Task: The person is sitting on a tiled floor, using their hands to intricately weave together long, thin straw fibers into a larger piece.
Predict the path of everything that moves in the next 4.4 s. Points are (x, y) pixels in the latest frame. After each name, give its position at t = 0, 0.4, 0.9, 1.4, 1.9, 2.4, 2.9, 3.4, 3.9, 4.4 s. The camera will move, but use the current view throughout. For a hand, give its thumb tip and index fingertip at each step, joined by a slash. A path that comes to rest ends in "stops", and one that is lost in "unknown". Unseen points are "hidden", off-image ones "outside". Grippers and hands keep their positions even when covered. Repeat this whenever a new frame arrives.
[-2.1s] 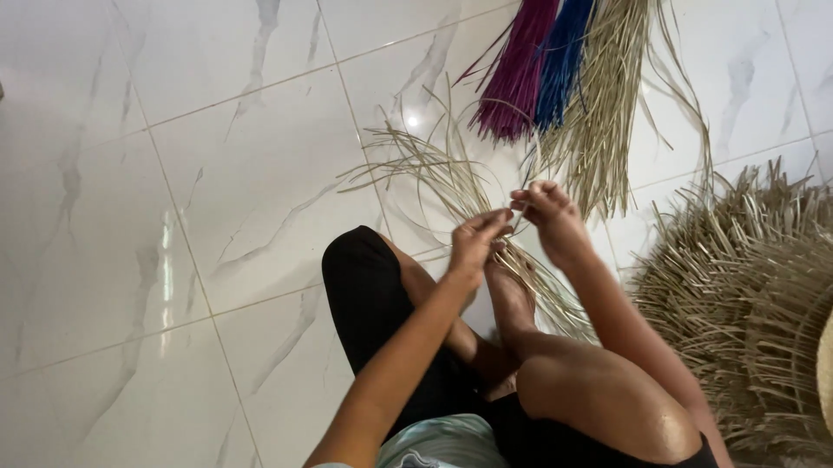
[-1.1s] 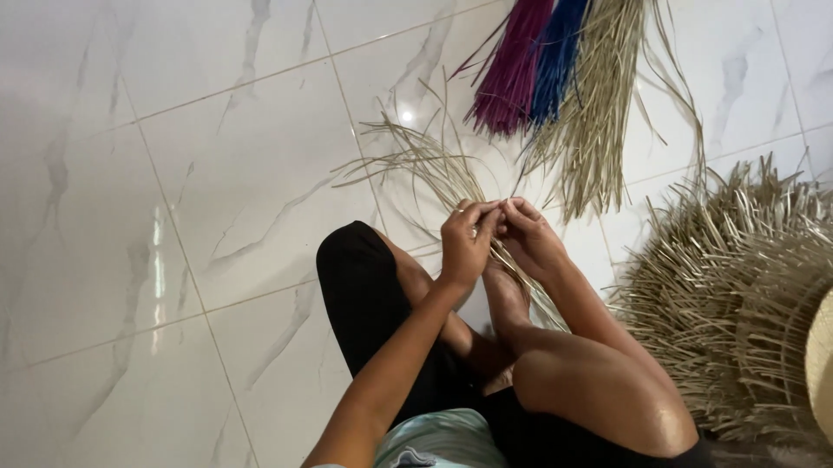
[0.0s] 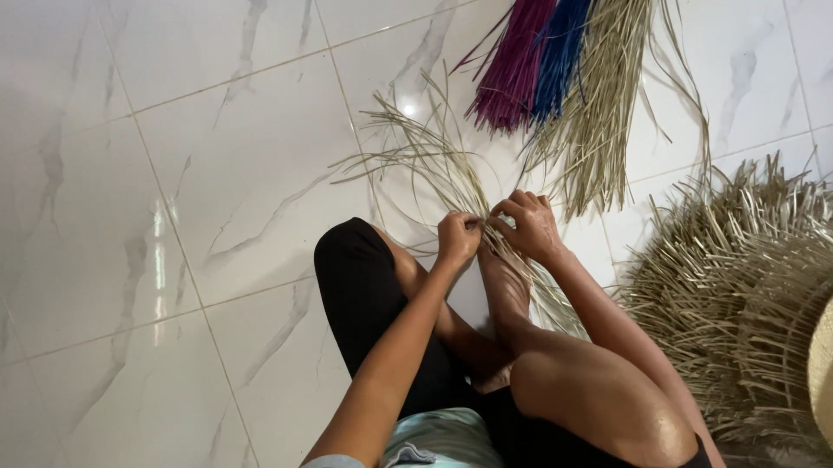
partly woven bunch of natural straw: (485, 225) (484, 223) (485, 221) (487, 223) (490, 223) (492, 228) (498, 233) (498, 223) (533, 160) (518, 196)
left hand: (483, 225)/(480, 224) (482, 223)/(484, 223) (484, 222)/(487, 221) (485, 222)/(486, 222) (490, 223)/(488, 224) (488, 222)/(489, 223) (493, 225)/(487, 226) (513, 224)/(494, 220) (499, 207)/(487, 208) (483, 147)/(537, 160)
right hand: (493, 222)/(497, 215) (491, 228)/(495, 218) (490, 220)/(495, 214) (494, 224)/(497, 227) (496, 214)/(497, 218) (497, 217)/(503, 213) (496, 250)/(517, 233) (512, 227)/(535, 220) (528, 185)/(537, 167) (539, 224)/(541, 212)

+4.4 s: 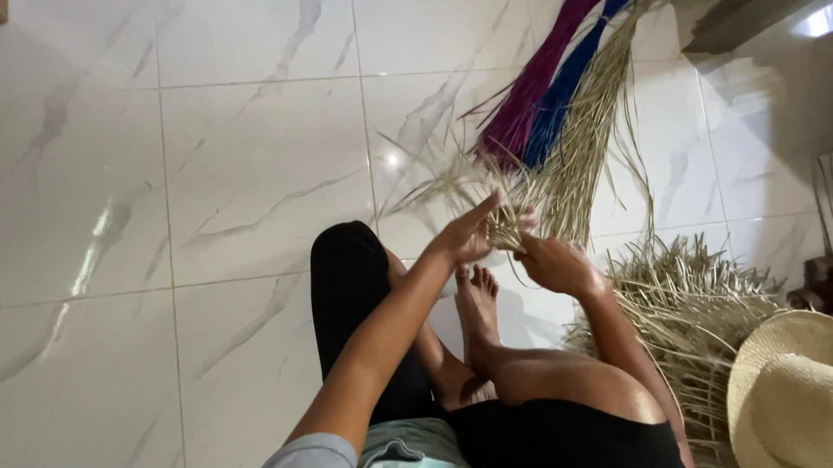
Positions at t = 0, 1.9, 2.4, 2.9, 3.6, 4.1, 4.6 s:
partly woven bunch of natural straw: (509, 231) (486, 245) (487, 250) (475, 268) (483, 271) (488, 272) (484, 261)
left hand: (492, 181)/(528, 205) (405, 123)/(416, 147) (428, 217)/(449, 251) (433, 192)/(445, 214) (439, 198)/(447, 221) (442, 210)/(395, 211) (488, 250)/(480, 254)
right hand: (523, 259)/(523, 252) (520, 265)/(487, 233) (490, 272)/(492, 269) (518, 320)/(513, 311) (481, 290)/(489, 293) (485, 297)/(490, 297) (500, 297)/(503, 288)

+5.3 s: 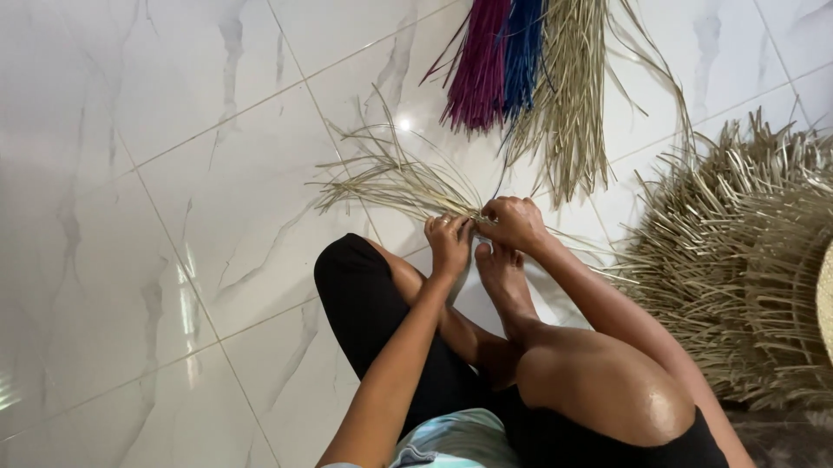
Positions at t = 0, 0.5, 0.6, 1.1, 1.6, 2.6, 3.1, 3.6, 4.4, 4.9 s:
partly woven bunch of natural straw: (478, 217) (474, 225) (475, 223) (474, 232) (473, 230) (480, 229) (479, 230) (482, 229) (470, 232) (472, 234)
left hand: (476, 222)/(471, 219) (471, 231)/(465, 231) (470, 230)/(466, 231) (488, 234)/(473, 244) (480, 232)/(473, 242) (463, 242)/(464, 240) (430, 283)/(429, 280) (487, 234)/(482, 231) (479, 233)/(470, 230) (482, 254)/(453, 234)
right hand: (480, 228)/(488, 216) (489, 227)/(489, 221) (493, 230)/(490, 222) (489, 263)/(486, 250) (484, 222)/(482, 214) (432, 254)/(432, 255) (422, 263)/(423, 260) (424, 262)/(425, 258) (479, 231)/(481, 226) (480, 230)/(484, 227)

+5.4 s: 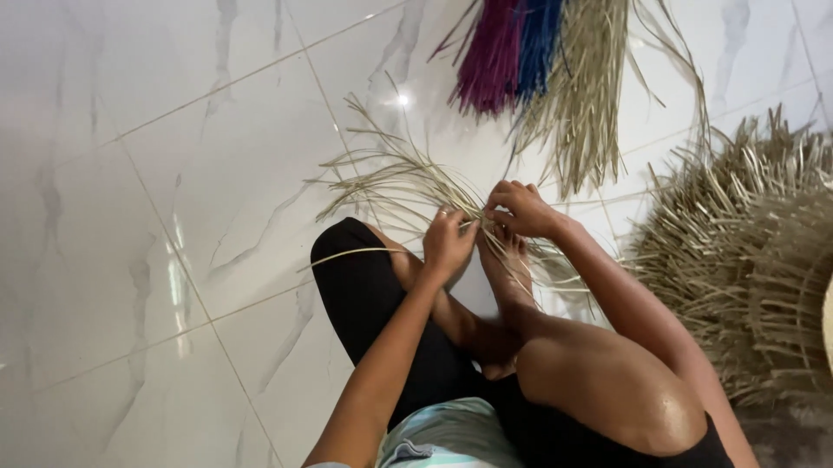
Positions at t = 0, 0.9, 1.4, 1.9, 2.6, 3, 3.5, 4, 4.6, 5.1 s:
left hand: (477, 226)/(468, 224) (480, 224)/(475, 220) (484, 224)/(480, 221) stops
right hand: (489, 219)/(493, 214) (491, 219)/(494, 216) (490, 219)/(495, 218) (488, 219)/(495, 216) (494, 220)/(499, 216) (471, 205)/(479, 201) (474, 212)/(481, 207) (490, 241)/(493, 242) (502, 230)/(501, 229) (506, 227)/(504, 224)

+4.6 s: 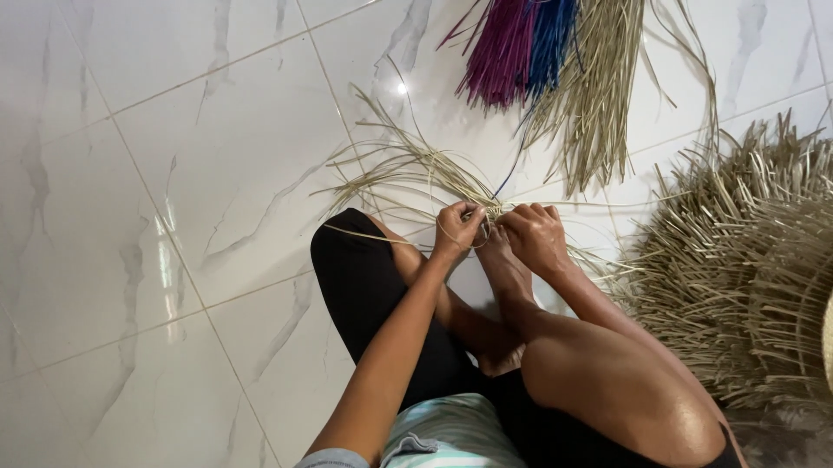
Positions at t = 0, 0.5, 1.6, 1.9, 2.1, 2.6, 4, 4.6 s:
right hand: (504, 225)/(504, 224) (508, 222)/(506, 219) (496, 206)/(486, 199) (483, 197)/(482, 195) (481, 201)/(483, 198) (496, 229)/(497, 232) (504, 224)/(510, 223) (493, 209)/(488, 204)

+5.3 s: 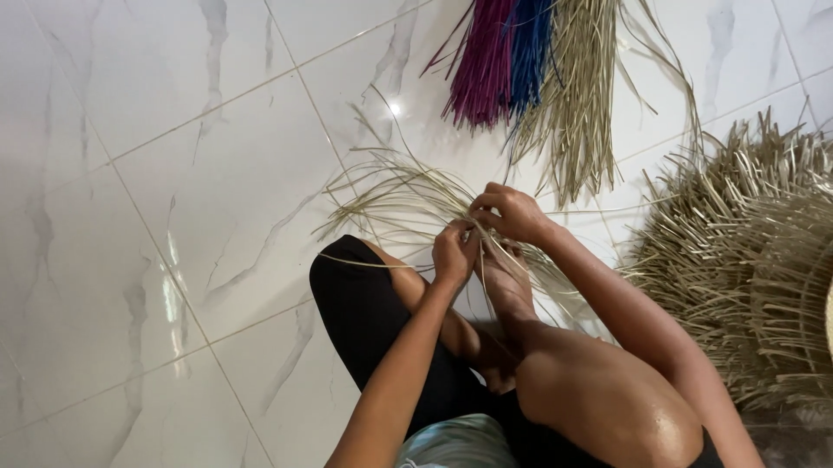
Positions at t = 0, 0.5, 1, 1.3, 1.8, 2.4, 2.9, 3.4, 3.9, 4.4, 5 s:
right hand: (477, 217)/(480, 212) (486, 230)/(491, 225) (498, 241)/(501, 242) (499, 245)/(504, 242) (489, 231)/(482, 223) (475, 223)/(479, 219) (479, 223)/(487, 221) (489, 233)/(495, 237) (498, 246)/(496, 246) stops

